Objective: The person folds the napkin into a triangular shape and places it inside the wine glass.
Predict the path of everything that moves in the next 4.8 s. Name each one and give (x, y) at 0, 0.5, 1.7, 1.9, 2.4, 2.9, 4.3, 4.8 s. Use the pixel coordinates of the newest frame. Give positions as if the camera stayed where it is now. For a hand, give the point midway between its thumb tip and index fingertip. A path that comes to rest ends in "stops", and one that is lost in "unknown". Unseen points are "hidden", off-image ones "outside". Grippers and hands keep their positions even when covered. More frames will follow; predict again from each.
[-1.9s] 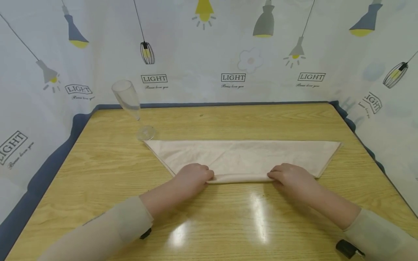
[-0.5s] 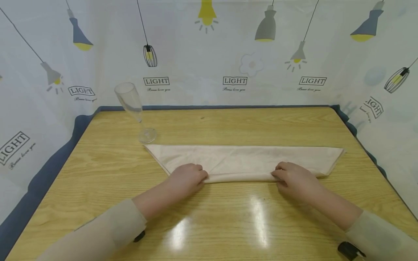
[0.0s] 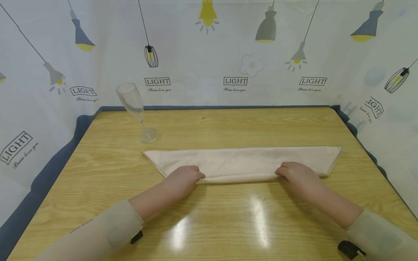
left hand: (202, 176) (202, 173) (199, 172) (200, 171) (200, 176) (196, 171) (194, 169) (195, 166)
right hand: (276, 175) (275, 172) (275, 169) (274, 169) (272, 170) (274, 167) stops

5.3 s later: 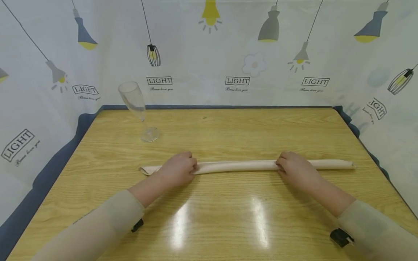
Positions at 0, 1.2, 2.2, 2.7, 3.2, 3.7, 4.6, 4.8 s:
cream cloth napkin: (246, 166) (246, 165) (245, 165) (245, 164) (244, 161) (244, 161) (242, 158) (243, 154)
left hand: (196, 169) (197, 168) (197, 167) (197, 163) (197, 161) (197, 160) (197, 159) (198, 157)
right hand: (274, 167) (269, 166) (236, 163) (236, 163) (236, 160) (235, 162) (241, 160) (244, 156)

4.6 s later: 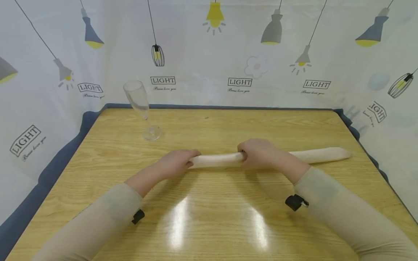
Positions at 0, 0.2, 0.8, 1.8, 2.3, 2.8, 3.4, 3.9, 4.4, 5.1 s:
cream cloth napkin: (243, 157) (245, 154) (256, 135) (256, 97) (238, 98) (235, 111) (242, 115) (242, 114) (239, 106) (239, 109)
left hand: (199, 158) (200, 156) (202, 147) (215, 139) (237, 134) (248, 138) (246, 150) (240, 146) (225, 129) (221, 129)
right hand: (242, 160) (246, 156) (263, 140) (258, 100) (236, 87) (222, 88) (234, 80) (244, 75) (250, 67) (256, 84)

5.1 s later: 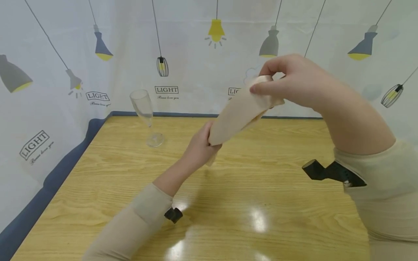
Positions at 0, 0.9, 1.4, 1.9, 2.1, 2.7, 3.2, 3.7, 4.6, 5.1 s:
cream cloth napkin: (238, 115) (231, 123) (207, 127) (201, 123) (205, 125) (210, 125) (216, 120) (230, 116) (244, 116) (251, 115)
left hand: (221, 134) (227, 133) (205, 132) (197, 131) (197, 132) (205, 131) (212, 129) (202, 129) (145, 105) (150, 107)
right hand: (253, 91) (234, 90) (209, 91) (205, 91) (208, 89) (211, 84) (217, 87) (232, 81) (245, 84) (253, 83)

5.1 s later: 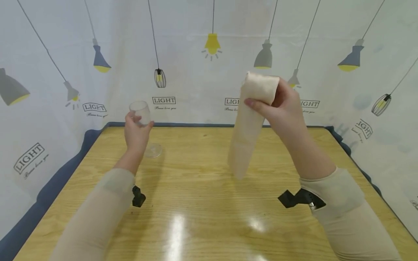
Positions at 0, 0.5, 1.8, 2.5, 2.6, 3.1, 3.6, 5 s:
cream cloth napkin: (249, 125) (251, 124) (264, 122) (246, 108) (241, 112) (266, 106) (265, 101) (275, 109)
clear wine glass: (143, 123) (161, 126) (223, 146) stops
left hand: (147, 117) (165, 120) (227, 139) (226, 141) (225, 141) (221, 139) (219, 127) (222, 122)
right hand: (250, 94) (252, 94) (260, 94) (242, 108) (239, 110) (224, 122) (224, 124) (232, 118)

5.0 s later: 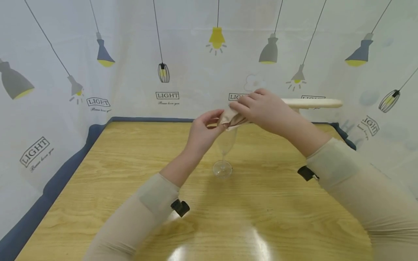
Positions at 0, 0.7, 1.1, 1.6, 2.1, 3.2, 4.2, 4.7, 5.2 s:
cream cloth napkin: (281, 105) (289, 87) (286, 84) (285, 90) (291, 76) (266, 74) (265, 72) (266, 75) (270, 77)
left hand: (226, 118) (229, 120) (233, 116) (233, 117) (232, 117) (237, 108) (234, 113) (236, 116) (237, 119)
right hand: (237, 114) (239, 108) (235, 110) (239, 115) (249, 102) (242, 106) (243, 101) (244, 105) (246, 107)

